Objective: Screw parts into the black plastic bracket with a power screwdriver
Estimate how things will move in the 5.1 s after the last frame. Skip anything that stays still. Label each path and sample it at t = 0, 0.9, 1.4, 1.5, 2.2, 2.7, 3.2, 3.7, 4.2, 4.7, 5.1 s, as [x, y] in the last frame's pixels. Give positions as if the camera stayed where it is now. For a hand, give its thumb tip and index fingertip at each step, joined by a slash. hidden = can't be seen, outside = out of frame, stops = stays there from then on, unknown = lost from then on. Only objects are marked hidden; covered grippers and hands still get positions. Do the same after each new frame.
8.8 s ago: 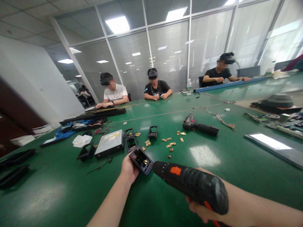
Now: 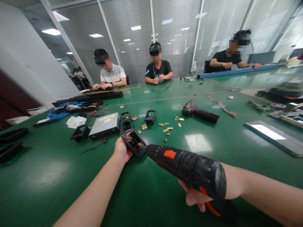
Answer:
right hand: [191, 225]/[193, 197] [189, 221]/[185, 192] outside/[166, 178] [191, 225]/[165, 176] [191, 223]/[171, 180] outside/[174, 183] outside/[167, 179] outside/[171, 180] [187, 221]/[171, 179] [187, 219]/[166, 177] [187, 221]/[169, 179]

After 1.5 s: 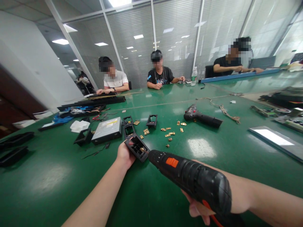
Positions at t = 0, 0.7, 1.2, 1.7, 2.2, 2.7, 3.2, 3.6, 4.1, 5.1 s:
right hand: outside/[168, 184] outside/[174, 188] outside/[177, 191] outside/[170, 186] outside/[174, 187] outside/[174, 187] outside/[169, 184] outside/[172, 187] outside/[175, 190] outside/[166, 182]

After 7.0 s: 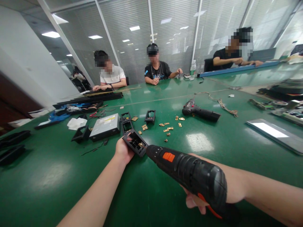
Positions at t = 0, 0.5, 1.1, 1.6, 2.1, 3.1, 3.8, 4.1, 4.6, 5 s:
black and orange power screwdriver: [187, 170] [188, 170] [188, 169] [188, 168] [187, 163] [184, 166] [189, 167] stops
left hand: [132, 139]/[133, 134] [132, 139]/[134, 133] [132, 139]/[134, 133] [132, 139]/[134, 134] [128, 131]/[136, 132] [131, 132]/[136, 133] stops
right hand: [193, 223]/[163, 168] outside/[164, 175] [193, 220]/[174, 182] [193, 218]/[171, 181] [191, 209]/[187, 192] [186, 217]/[190, 200] [197, 213]/[200, 204] [195, 215]/[200, 202] unknown

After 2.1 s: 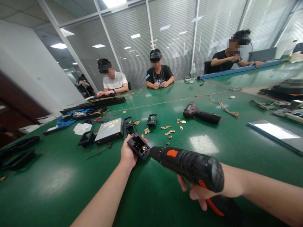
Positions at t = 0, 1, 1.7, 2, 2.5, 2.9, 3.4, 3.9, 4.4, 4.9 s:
black and orange power screwdriver: [188, 165] [186, 168] [190, 168] [191, 168] [191, 167] [191, 166] [193, 166] [190, 171] stops
right hand: [192, 209]/[189, 193] [188, 217]/[192, 201] [199, 213]/[201, 205] [196, 214]/[202, 202] unknown

